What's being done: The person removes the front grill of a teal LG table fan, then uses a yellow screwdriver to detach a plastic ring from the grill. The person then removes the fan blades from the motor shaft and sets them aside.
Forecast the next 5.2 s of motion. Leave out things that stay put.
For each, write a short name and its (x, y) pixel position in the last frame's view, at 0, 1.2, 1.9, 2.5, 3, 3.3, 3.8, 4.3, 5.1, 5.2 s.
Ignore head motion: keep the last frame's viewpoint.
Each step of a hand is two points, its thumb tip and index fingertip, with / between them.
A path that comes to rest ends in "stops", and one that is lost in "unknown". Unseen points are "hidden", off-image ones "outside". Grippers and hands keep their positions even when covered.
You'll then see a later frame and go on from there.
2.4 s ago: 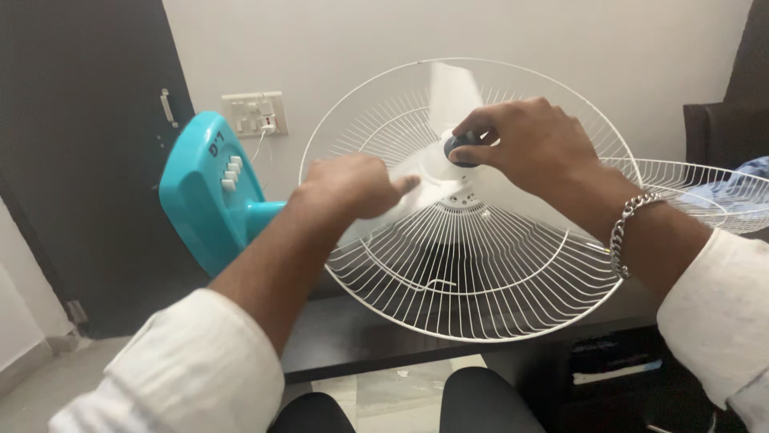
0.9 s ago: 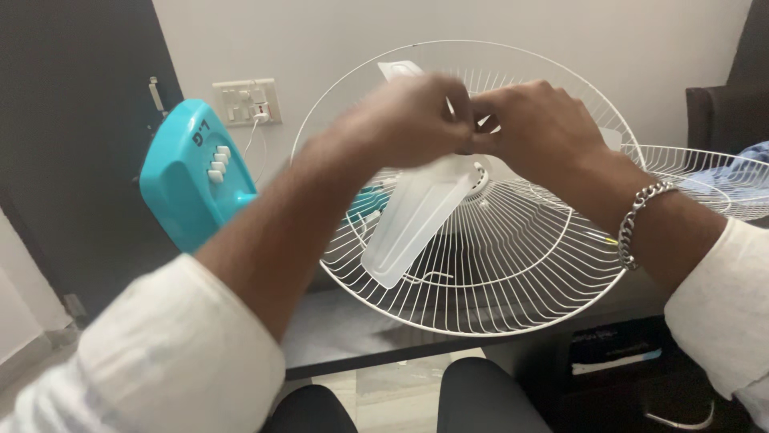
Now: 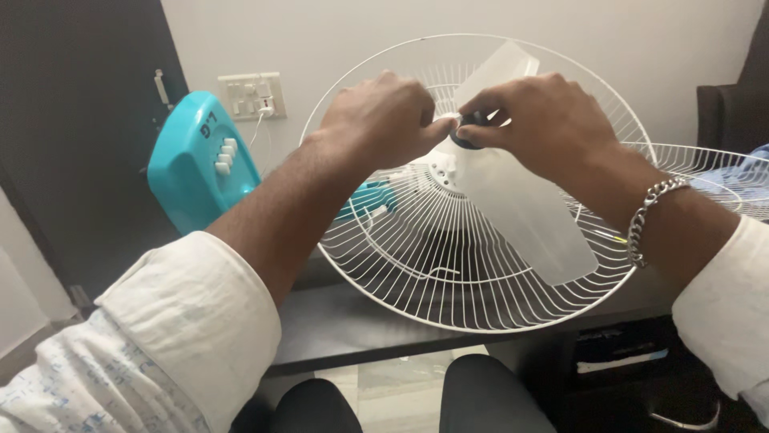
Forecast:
dark round blade cap: (470, 130) (474, 128) (472, 127) (473, 125) (482, 124) (491, 130) (512, 139) (602, 176) (702, 216) (702, 216)
left hand: (443, 131)/(418, 129) (457, 179)/(418, 113) (456, 178)/(416, 118) (458, 176)/(416, 118) (457, 179)/(415, 117) (458, 177)/(415, 118) (457, 179)/(415, 120) (447, 191)/(420, 116) (429, 200)/(412, 112) (426, 199)/(412, 112)
right hand: (463, 135)/(470, 120) (454, 147)/(453, 92) (462, 140)/(473, 112) (468, 141)/(495, 89) (466, 127)/(481, 98) (478, 129)/(496, 113) (498, 156)/(516, 111) (689, 113)/(685, 105) (686, 195)/(708, 195) (671, 175)/(699, 167)

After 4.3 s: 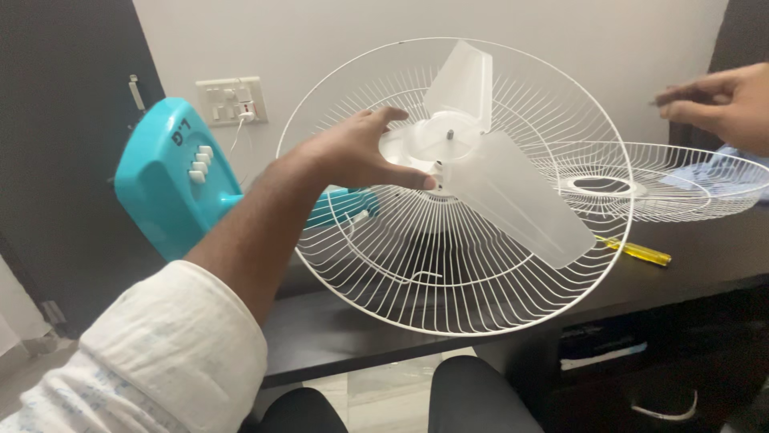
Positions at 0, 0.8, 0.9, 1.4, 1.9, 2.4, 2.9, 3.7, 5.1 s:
dark round blade cap: (579, 171) (676, 207) (676, 207) (676, 207) (676, 207) (676, 207) (676, 207) (676, 207) hidden
translucent white fan blades: (447, 137) (445, 135) (445, 134) (440, 135) (449, 125) (469, 52) outside (682, 168) (642, 180)
left hand: (427, 190)/(399, 115) (409, 200)/(391, 111) (406, 198)/(390, 111) (404, 191)/(389, 121) (415, 177)/(399, 109) (430, 125)/(403, 25) (491, 89)/(483, 25) (473, 143)/(469, 108) (340, 148)/(319, 108)
right hand: (660, 107)/(657, 99) (661, 187)/(682, 187) (646, 167)/(673, 160) (501, 169)/(516, 163) (504, 147)/(509, 156) (558, 143)/(543, 104) (749, 74)/(749, 62) (676, 168)/(683, 172) (598, 148)/(617, 125)

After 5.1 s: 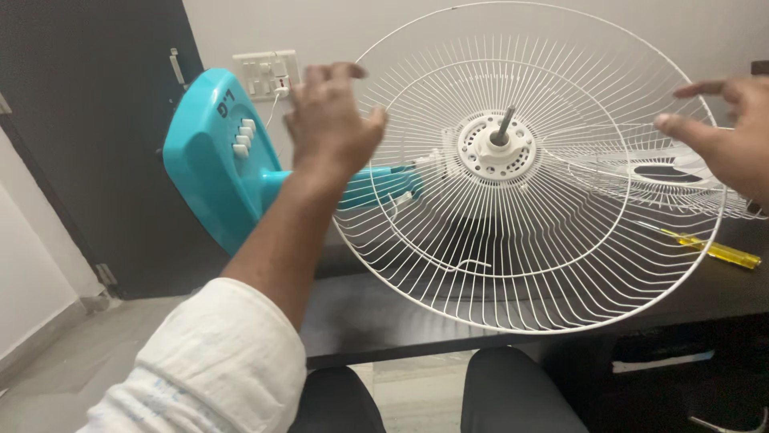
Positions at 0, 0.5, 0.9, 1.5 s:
teal table fan with white rear grill: (495, 152) (495, 140) (490, 133) (485, 137)
left hand: (376, 120)/(357, 78) (326, 127)/(339, 97) (313, 129)/(332, 106) (488, 143)/(487, 110)
right hand: (658, 126)/(682, 100) (672, 132)/(665, 124) (701, 102)/(671, 85) (686, 102)/(663, 99)

